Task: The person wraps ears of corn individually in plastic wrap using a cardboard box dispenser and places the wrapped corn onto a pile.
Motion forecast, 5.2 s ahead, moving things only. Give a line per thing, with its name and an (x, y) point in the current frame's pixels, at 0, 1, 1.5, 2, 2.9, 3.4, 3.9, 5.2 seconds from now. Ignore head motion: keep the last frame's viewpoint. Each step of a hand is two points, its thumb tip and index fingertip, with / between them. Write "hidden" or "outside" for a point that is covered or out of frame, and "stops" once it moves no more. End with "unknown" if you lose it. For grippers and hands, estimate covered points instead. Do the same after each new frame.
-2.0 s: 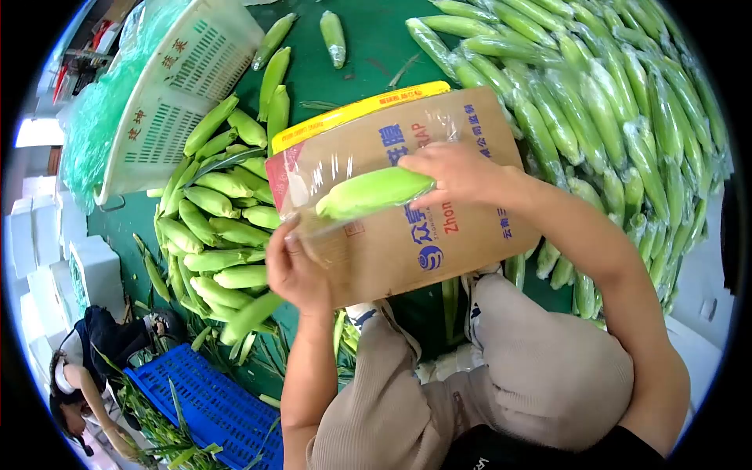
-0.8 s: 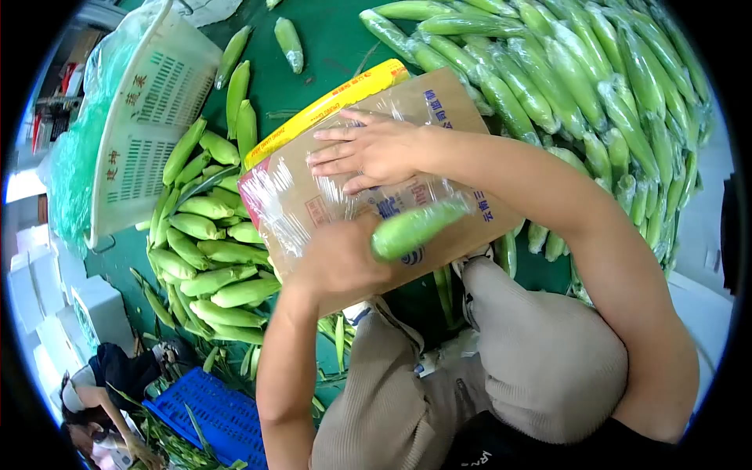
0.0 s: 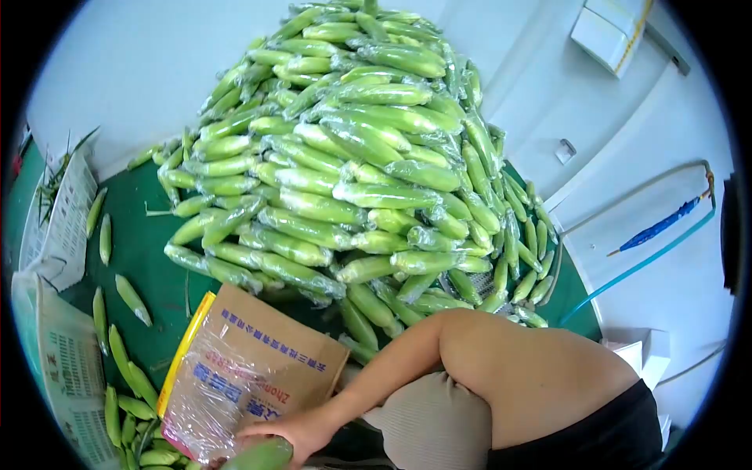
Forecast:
green ear of corn: hidden outside (208, 408) (220, 388) (215, 407) (219, 410) (211, 407) outside
clear plastic wrap: (223, 388) (223, 388) (223, 388) (207, 372) (206, 394) (207, 397) (203, 386) (222, 403)
left hand: outside/(204, 469) outside (221, 442)/(186, 419) (225, 417)/(201, 384) outside outside/(206, 467) (190, 398)/(171, 399) outside/(303, 459)
right hand: outside/(265, 457) (269, 320)/(246, 303) (282, 359)/(257, 363) (229, 331)/(228, 331) (247, 394)/(206, 380) (251, 399)/(210, 386) (208, 406)/(188, 376) (356, 469)/(307, 463)

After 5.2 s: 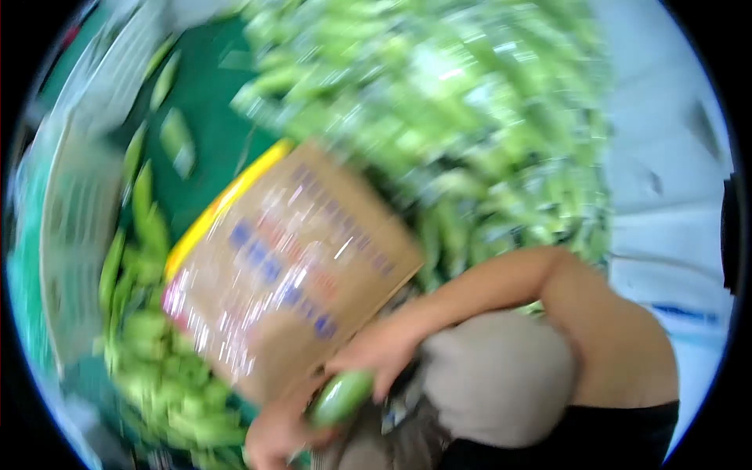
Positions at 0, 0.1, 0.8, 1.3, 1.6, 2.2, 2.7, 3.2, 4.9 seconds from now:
green ear of corn: hidden hidden hidden (186, 412) (174, 421) (248, 274) (258, 288) (211, 259) (307, 357)
clear plastic wrap: (241, 282) (241, 282) (241, 282) (241, 282) (241, 282) (240, 241) (238, 251) (219, 239) (254, 257)
left hand: (333, 421)/(325, 370) (316, 412)/(299, 363) (186, 374)/(187, 372) (200, 413)/(190, 426) (200, 413)/(182, 424) (244, 299)/(226, 260) (207, 354)/(200, 345) (164, 250)/(137, 240) (243, 353)/(222, 331)
right hand: (381, 401)/(326, 376) (372, 401)/(324, 378) (454, 73)/(437, 66) (351, 214)/(341, 209) (352, 236)/(330, 223) (272, 266)/(250, 243) (301, 280)/(260, 259) (240, 262)/(207, 229) (342, 388)/(299, 361)

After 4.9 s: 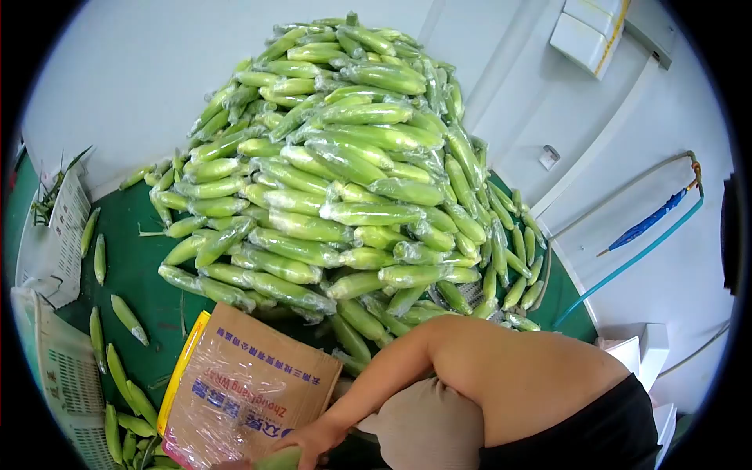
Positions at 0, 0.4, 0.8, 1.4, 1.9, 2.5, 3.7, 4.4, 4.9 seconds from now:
green ear of corn: hidden hidden hidden outside (216, 415) (218, 416) (213, 419) (190, 411) (232, 414)
clear plastic wrap: (223, 394) (223, 394) (223, 394) (223, 394) (223, 394) (208, 394) (205, 397) (198, 389) (209, 394)
left hand: (231, 469)/(211, 457) outside outside outside (224, 433)/(203, 401) (224, 429)/(204, 397) outside (143, 404)/(122, 395) (233, 440)/(210, 409)
right hand: outside/(275, 466) (279, 253)/(270, 237) (270, 305)/(256, 290) (273, 363)/(256, 353) (274, 388)/(254, 382) (244, 376)/(239, 374) (242, 409)/(213, 390) (217, 407)/(173, 402) (225, 417)/(195, 412)

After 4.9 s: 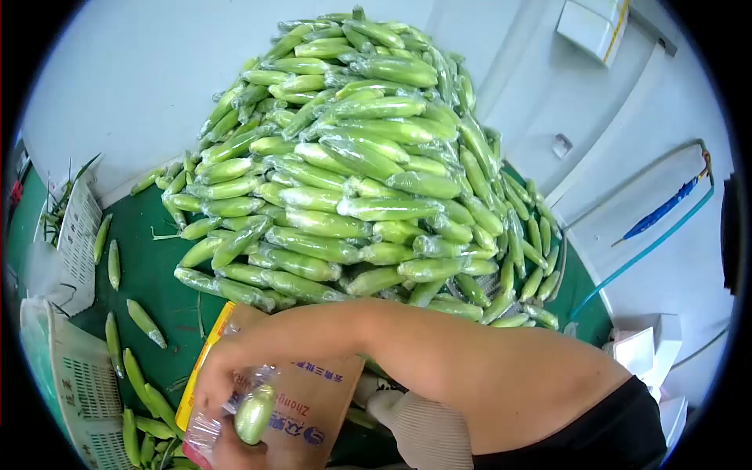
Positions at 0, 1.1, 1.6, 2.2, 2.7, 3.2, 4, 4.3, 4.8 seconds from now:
green ear of corn: (254, 415) outside outside (289, 354) (289, 222) hidden hidden hidden hidden
green ear of corn: hidden hidden hidden hidden outside outside (232, 419) (226, 427) (264, 444)
clear plastic wrap: (229, 394) (242, 405) (242, 405) (242, 405) (242, 405) (242, 405) (216, 395) (214, 397) (236, 416)
left hand: (254, 440)/(231, 411) outside outside/(251, 467) (309, 454)/(278, 438) outside outside (243, 429)/(219, 405) (249, 450)/(209, 448) (256, 468)/(243, 457)
right hand: (246, 418)/(216, 414) outside (305, 452)/(318, 469) (284, 344)/(279, 352) (303, 218)/(296, 211) (300, 374)/(277, 363) (222, 399)/(213, 385) (255, 420)/(219, 401) (288, 432)/(252, 425)

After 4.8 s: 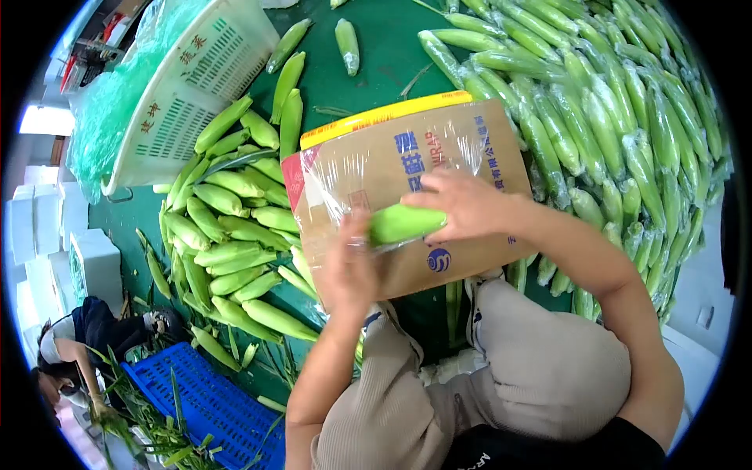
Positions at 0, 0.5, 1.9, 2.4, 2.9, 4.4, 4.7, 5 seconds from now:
green ear of corn: (399, 224) (384, 131) (423, 284) (485, 214) hidden hidden hidden hidden
green ear of corn: hidden hidden hidden hidden hidden (425, 156) (413, 168) (392, 164)
clear plastic wrap: (394, 176) (385, 126) (514, 157) (514, 157) (514, 157) (431, 120) (412, 134) (401, 125)
left hand: (359, 239)/(363, 218) (357, 124)/(349, 93) (348, 264)/(347, 240) (336, 220)/(354, 193) unknown
right hand: (432, 237)/(410, 198) (411, 152)/(398, 115) (433, 322)/(407, 275) (493, 293)/(459, 290) unknown

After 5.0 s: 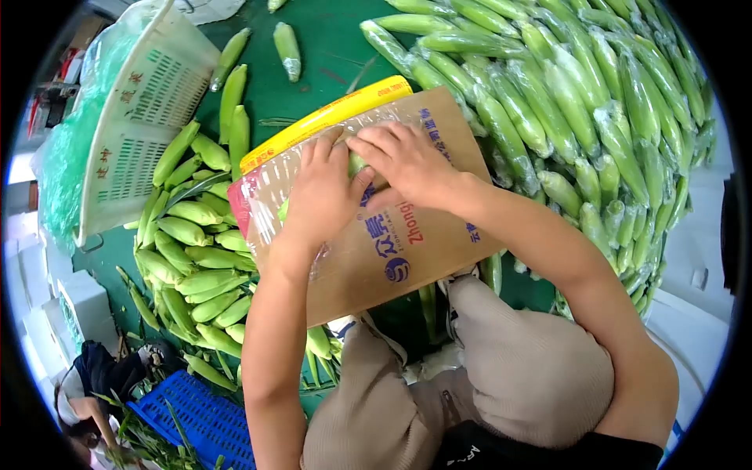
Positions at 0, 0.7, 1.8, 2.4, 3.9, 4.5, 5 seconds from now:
green ear of corn: (329, 182) (349, 240) (360, 225) (391, 251) (427, 360) (328, 427) outside
clear plastic wrap: (323, 147) (329, 197) (320, 181) (309, 210) (332, 166) stops
left hand: (366, 174)/(336, 141) (343, 252)/(323, 232) (351, 228)/(348, 205) (382, 288)/(369, 254) (405, 375)/(399, 356) (340, 443)/(336, 385) unknown
right hand: (373, 193)/(352, 144) (382, 252)/(365, 215) (366, 223)/(356, 202) (354, 222)/(318, 191) (370, 256)/(328, 214) (402, 433)/(310, 405) outside

